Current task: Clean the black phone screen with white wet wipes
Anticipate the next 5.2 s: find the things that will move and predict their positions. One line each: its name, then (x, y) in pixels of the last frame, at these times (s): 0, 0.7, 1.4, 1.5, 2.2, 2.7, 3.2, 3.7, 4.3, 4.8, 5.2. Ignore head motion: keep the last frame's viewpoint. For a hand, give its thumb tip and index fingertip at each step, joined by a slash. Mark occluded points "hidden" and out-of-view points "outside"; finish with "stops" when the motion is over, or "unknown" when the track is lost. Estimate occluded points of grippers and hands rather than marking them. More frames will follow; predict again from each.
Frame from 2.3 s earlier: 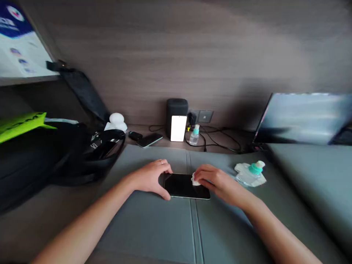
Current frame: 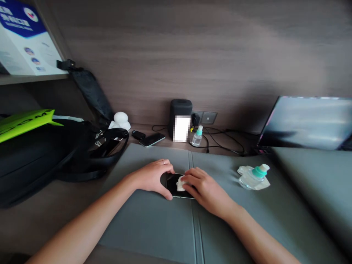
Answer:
white wet wipe: (180, 184) (175, 184) (174, 181) (177, 186) (179, 187) (181, 183) (172, 182) (171, 186) (178, 187) (184, 182) (196, 183)
right hand: (185, 185)/(180, 185) (177, 193)/(173, 187) (182, 196)/(174, 194) (182, 199)/(175, 197) (180, 205)/(177, 200) (182, 202)/(175, 194) (177, 206)/(172, 194) (178, 209)/(169, 197) (183, 200)/(179, 201) (188, 194)/(182, 192) (196, 185)/(192, 187)

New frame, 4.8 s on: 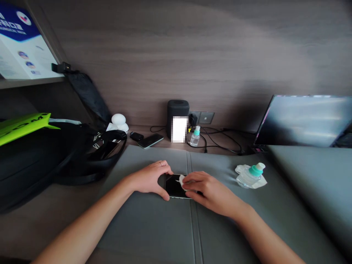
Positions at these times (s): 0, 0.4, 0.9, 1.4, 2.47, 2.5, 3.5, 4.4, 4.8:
white wet wipe: (182, 181) (194, 182) (206, 183) (207, 190) (180, 186) (178, 185) (174, 188) (210, 166) (210, 166)
right hand: (186, 193)/(180, 191) (194, 184)/(190, 186) (202, 180)/(203, 185) (202, 183)/(204, 189) (176, 180)/(178, 184) (175, 180)/(176, 184) (177, 193)/(173, 198) (185, 185)/(181, 171) (160, 197)/(166, 175)

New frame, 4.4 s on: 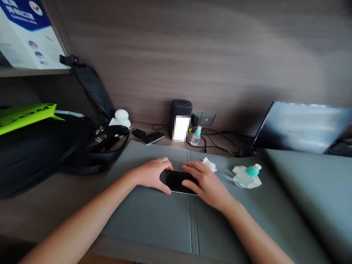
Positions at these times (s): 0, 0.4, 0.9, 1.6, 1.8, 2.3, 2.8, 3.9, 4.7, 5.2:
right hand: (184, 181)/(181, 167) (160, 190)/(167, 171) (158, 195)/(167, 172) (158, 196)/(167, 172) (159, 198)/(166, 172) (159, 198)/(166, 172) (159, 197)/(166, 172) (168, 195)/(167, 168) (180, 193)/(172, 169) (206, 199)/(197, 171)

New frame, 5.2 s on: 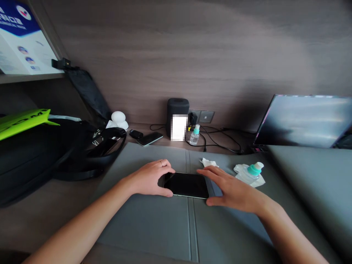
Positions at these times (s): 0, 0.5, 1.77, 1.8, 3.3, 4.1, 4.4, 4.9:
white wet wipe: (209, 163) (209, 163) (210, 166) (209, 166) (170, 175) (196, 188) (176, 175) (185, 179)
clear glass screen protector: (186, 184) (188, 184) (177, 162) stops
left hand: (171, 195)/(177, 173) (173, 196)/(177, 175) (159, 156)/(163, 148) (159, 156)/(162, 148) (165, 164)/(170, 166) (166, 163)/(170, 166) (166, 162)/(171, 165) (169, 169)/(170, 169)
right hand: (206, 201)/(196, 172) (210, 192)/(199, 173) (210, 167)/(204, 166) (211, 167)/(205, 166) (175, 177)/(174, 181) (202, 186)/(202, 196) (182, 175)/(180, 182) (189, 178)/(189, 185)

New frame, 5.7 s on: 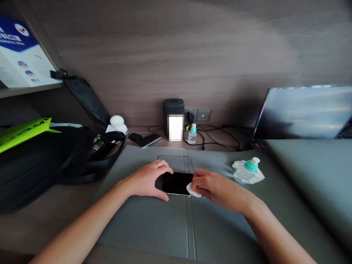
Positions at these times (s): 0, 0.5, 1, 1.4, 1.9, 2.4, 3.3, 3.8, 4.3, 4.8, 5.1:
white wet wipe: (192, 189) (166, 185) (159, 182) (162, 178) (184, 179) (194, 189) (160, 176) (182, 177) (195, 189) (165, 187) (169, 182)
left hand: (167, 201)/(174, 175) (167, 200)/(174, 174) (170, 198)/(176, 167) (169, 198)/(174, 163) (167, 198)/(175, 170) (167, 196)/(174, 171) (169, 201)/(177, 165) (168, 199)/(175, 168) (167, 198)/(176, 170) (170, 202)/(177, 168) (169, 186)/(175, 165)
right hand: (196, 187)/(198, 195) (170, 193)/(166, 194) (165, 191)/(159, 190) (167, 183)/(166, 185) (190, 178)/(190, 186) (201, 188)/(199, 195) (166, 180)/(163, 184) (186, 175)/(186, 181) (200, 187)/(199, 195) (171, 190)/(169, 196) (166, 183)/(164, 187)

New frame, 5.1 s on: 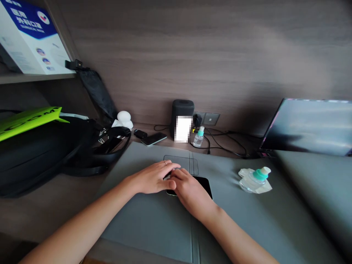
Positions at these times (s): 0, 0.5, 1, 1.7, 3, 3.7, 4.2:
white wet wipe: (176, 184) (182, 177) (202, 187) (174, 192) hidden (213, 177) (213, 177)
clear glass screen protector: (181, 163) (181, 163) (181, 163) (181, 163) (181, 166) (187, 161) (188, 160)
left hand: (177, 189)/(181, 167) (179, 186)/(182, 171) (176, 203)/(183, 174) (173, 207)/(184, 172) (173, 169)/(168, 155) (173, 168)/(170, 147) (169, 157)/(168, 153)
right hand: (170, 185)/(168, 189) (185, 178)/(185, 186) (206, 186)/(204, 191) (179, 195)/(175, 200) (196, 171)/(196, 162) (209, 160)/(205, 154) (209, 161)/(201, 161)

